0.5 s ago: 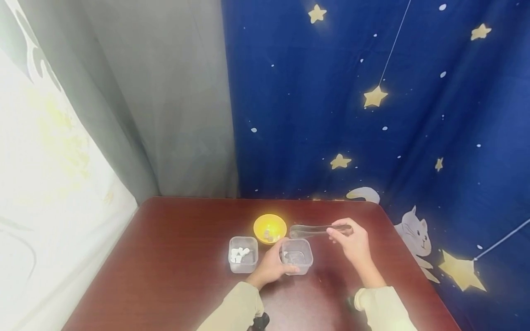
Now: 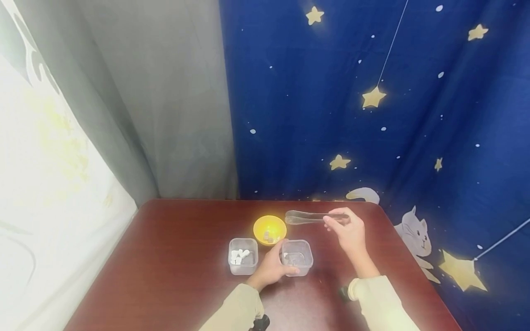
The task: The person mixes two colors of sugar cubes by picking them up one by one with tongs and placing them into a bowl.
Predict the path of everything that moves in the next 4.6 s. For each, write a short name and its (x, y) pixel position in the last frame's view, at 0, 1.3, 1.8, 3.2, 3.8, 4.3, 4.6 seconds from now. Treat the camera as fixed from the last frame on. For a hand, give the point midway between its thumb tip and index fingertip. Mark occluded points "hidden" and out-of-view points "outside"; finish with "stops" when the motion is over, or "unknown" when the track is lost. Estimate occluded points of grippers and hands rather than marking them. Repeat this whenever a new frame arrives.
metal tongs: (316, 218) (315, 217) (315, 228) (310, 253) (310, 250) stops
right hand: (323, 217) (321, 216) (321, 225) (312, 249) stops

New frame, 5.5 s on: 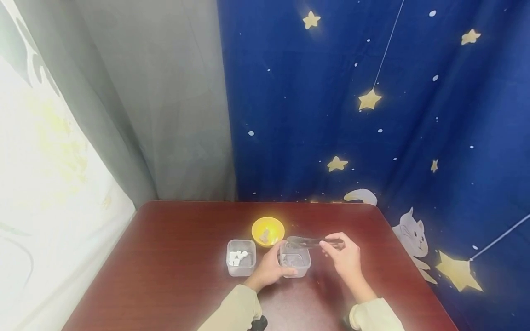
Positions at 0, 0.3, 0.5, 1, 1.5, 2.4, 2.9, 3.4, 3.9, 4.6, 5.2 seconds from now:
metal tongs: (315, 243) (315, 237) (316, 234) (311, 221) (307, 214) (311, 229) (313, 239) (310, 254) stops
brown sugar cube: (289, 243) (288, 236) (287, 231) (281, 218) (278, 210) hidden hidden hidden hidden hidden hidden
right hand: (319, 242) (321, 237) (322, 234) (317, 222) (313, 214) (315, 228) (318, 238) (312, 248) stops

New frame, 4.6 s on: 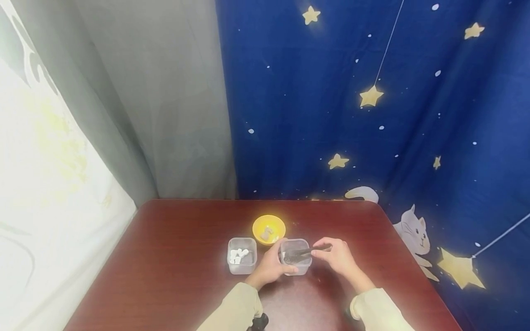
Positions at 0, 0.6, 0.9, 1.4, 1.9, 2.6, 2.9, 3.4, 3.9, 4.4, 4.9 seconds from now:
metal tongs: (307, 252) (309, 250) (312, 246) (315, 241) (318, 231) (310, 214) (307, 210) (307, 217) (313, 227) (316, 238) (313, 247)
brown sugar cube: hidden hidden hidden (287, 240) (289, 226) (281, 207) (277, 201) hidden hidden hidden hidden
right hand: (309, 251) (311, 248) (314, 247) (319, 242) (323, 232) (315, 216) (312, 212) (313, 218) (317, 229) (320, 239) (318, 248)

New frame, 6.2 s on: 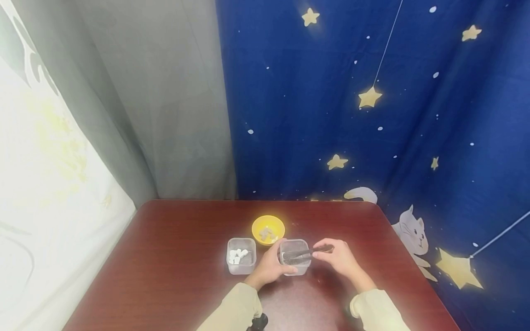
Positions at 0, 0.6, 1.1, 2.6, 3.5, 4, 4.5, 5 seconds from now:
metal tongs: (309, 254) (309, 253) (310, 253) (311, 247) (317, 235) (317, 224) (313, 211) (309, 202)
brown sugar cube: hidden hidden hidden hidden (288, 235) (285, 221) (281, 206) (276, 195)
right hand: (309, 252) (311, 251) (310, 252) (314, 247) (322, 236) (323, 225) (319, 213) (315, 204)

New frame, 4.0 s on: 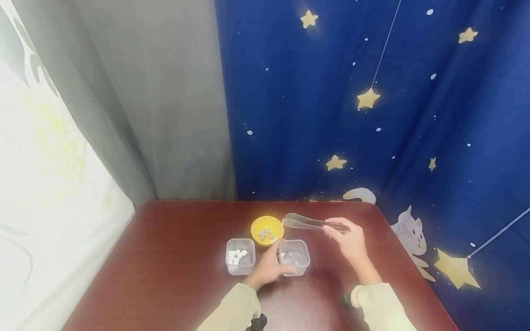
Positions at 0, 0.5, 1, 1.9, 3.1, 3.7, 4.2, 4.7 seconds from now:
metal tongs: (316, 224) (312, 211) (308, 202) (311, 220) (311, 248) stops
brown sugar cube: (284, 222) (280, 206) (275, 195) hidden hidden hidden hidden hidden
right hand: (322, 225) (318, 214) (314, 205) (316, 221) (316, 249) (309, 253) stops

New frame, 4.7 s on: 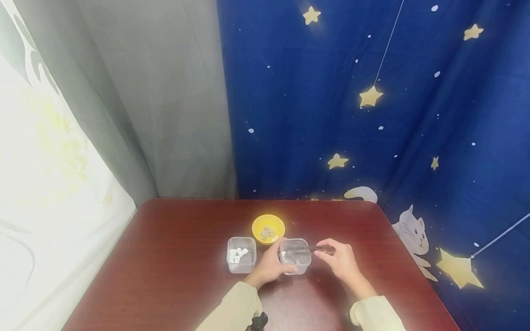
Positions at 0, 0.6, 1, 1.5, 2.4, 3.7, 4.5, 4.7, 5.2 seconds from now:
metal tongs: (309, 249) (312, 247) (315, 244) (315, 233) (310, 214) (314, 230) (315, 246) (313, 250) (309, 251)
brown sugar cube: hidden (284, 247) (284, 241) (281, 228) hidden hidden hidden hidden hidden
right hand: (312, 251) (317, 248) (320, 244) (320, 234) (317, 218) (323, 229) (319, 241) (314, 245) (310, 248)

